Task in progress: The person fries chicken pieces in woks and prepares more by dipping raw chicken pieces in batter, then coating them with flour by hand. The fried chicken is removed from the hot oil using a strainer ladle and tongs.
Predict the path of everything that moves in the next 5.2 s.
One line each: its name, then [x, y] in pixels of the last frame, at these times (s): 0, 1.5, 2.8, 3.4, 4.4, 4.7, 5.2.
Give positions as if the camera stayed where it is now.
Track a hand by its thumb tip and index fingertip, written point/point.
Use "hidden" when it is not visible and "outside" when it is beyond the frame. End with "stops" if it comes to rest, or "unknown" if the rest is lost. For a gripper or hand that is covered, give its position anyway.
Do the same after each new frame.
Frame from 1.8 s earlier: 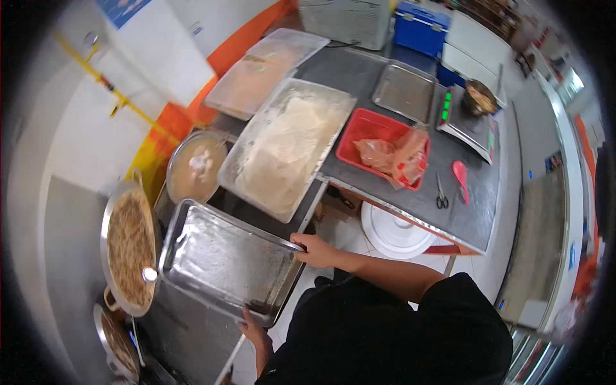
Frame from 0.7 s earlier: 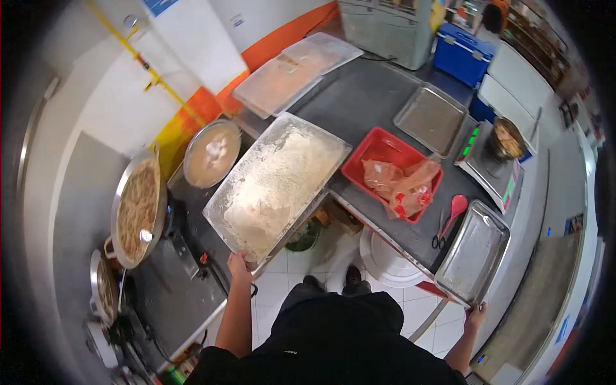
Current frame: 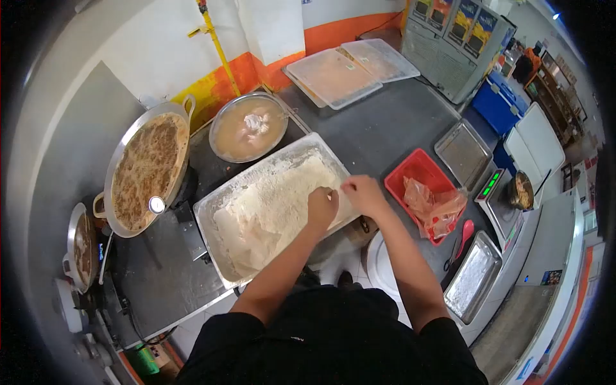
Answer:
left hand: [336, 194]/[334, 196] [324, 215]/[322, 215] [229, 248]/[224, 247] [257, 233]/[255, 232] [236, 219]/[247, 209] [230, 216]/[239, 202] [231, 209]/[248, 194]
right hand: [349, 189]/[349, 188] [312, 170]/[303, 167] [283, 190]/[290, 192] [259, 225]/[263, 224] [255, 233]/[256, 233] stops

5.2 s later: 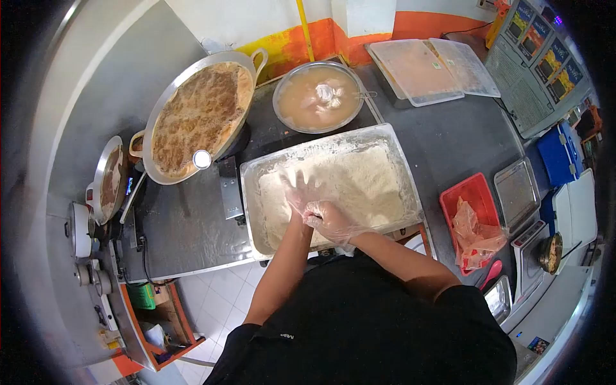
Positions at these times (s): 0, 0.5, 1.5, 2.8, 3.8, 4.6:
wire strainer ladle: [329, 97] [329, 97] [328, 95] [325, 94] [323, 103] [302, 88]
scoop of raw chicken pieces: hidden hidden hidden hidden [322, 103] [301, 84]
left hand: [283, 181]/[303, 170] [270, 171]/[287, 141] [307, 150]/[320, 156] [319, 146]/[309, 134] [300, 158]/[276, 147] [310, 95]/[276, 83]
right hand: [308, 219]/[308, 221] [333, 201]/[330, 203] [361, 97]/[367, 93] [358, 77]/[363, 78] [350, 97]/[353, 98] [343, 96]/[344, 98]

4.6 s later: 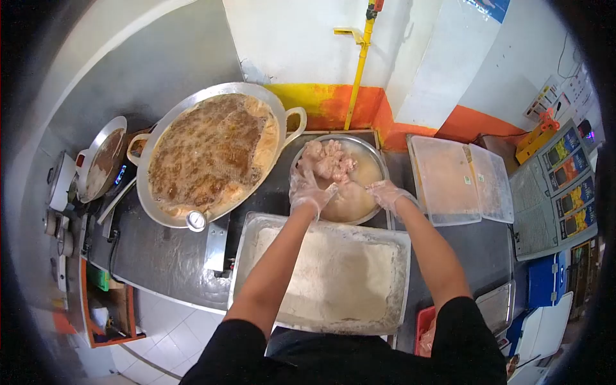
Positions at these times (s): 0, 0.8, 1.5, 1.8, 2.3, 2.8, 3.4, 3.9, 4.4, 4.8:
wire strainer ladle: [327, 164] [357, 162] [360, 179] [361, 204] [343, 271] [350, 172] [334, 196] [315, 181] [319, 172] [328, 169]
scoop of raw chicken pieces: [327, 161] [353, 159] [352, 173] [356, 200] [323, 271] stops
scoop of raw chicken pieces: hidden hidden hidden hidden hidden hidden hidden [315, 180] [319, 170] [327, 170]
left hand: [334, 187]/[303, 158] [371, 168]/[354, 138] [366, 184]/[361, 159] [360, 200]/[350, 176] [281, 244]/[288, 243] [269, 281]/[254, 266] [280, 271]/[264, 254] [269, 287]/[254, 273] [331, 195]/[303, 167] [344, 170]/[332, 146]
right hand: [366, 193]/[366, 192] [385, 208]/[383, 202] [383, 222]/[382, 216] [398, 252]/[395, 245] [387, 290]/[381, 271] [383, 203]/[384, 205] [384, 208]/[382, 210] [352, 205]/[359, 202] [353, 203]/[360, 204] [355, 201]/[361, 203]

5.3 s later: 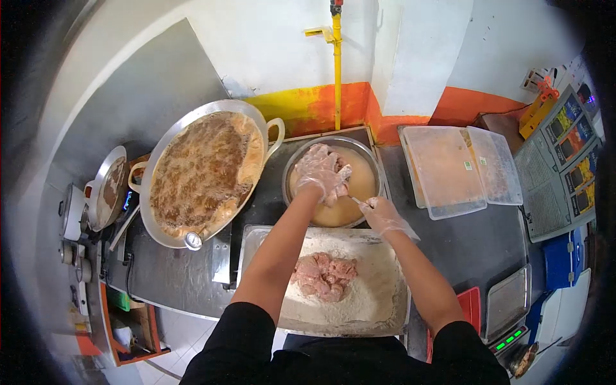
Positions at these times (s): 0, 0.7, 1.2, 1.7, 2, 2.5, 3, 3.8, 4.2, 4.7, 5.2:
wire strainer ladle: [324, 174] [338, 180] [337, 245] [318, 188] [333, 166] [337, 207] [322, 186] [337, 168] [332, 188] [336, 248] [333, 163]
scoop of raw chicken pieces: [324, 173] [336, 177] [333, 244] [326, 266] stops
small scoop of raw chicken pieces: hidden hidden hidden hidden hidden hidden [324, 182] [343, 162] [336, 182] [343, 244] [351, 256]
left hand: [346, 174]/[336, 157] [359, 185]/[350, 159] [330, 230]/[320, 221] [272, 262]/[275, 252] [277, 290]/[261, 273] [274, 298]/[254, 283] [274, 296]/[254, 283] [277, 297]/[257, 285] [285, 301]/[267, 284] [281, 299]/[265, 286] [279, 298]/[261, 285]
right hand: [362, 206]/[367, 208] [371, 214]/[374, 217] [384, 271]/[392, 272] [386, 223]/[385, 216] [370, 185]/[372, 184] [365, 210]/[372, 213] [346, 204]/[354, 204] [369, 205]/[373, 205] [364, 225]/[368, 225] [383, 280]/[387, 276] [372, 188]/[374, 186]

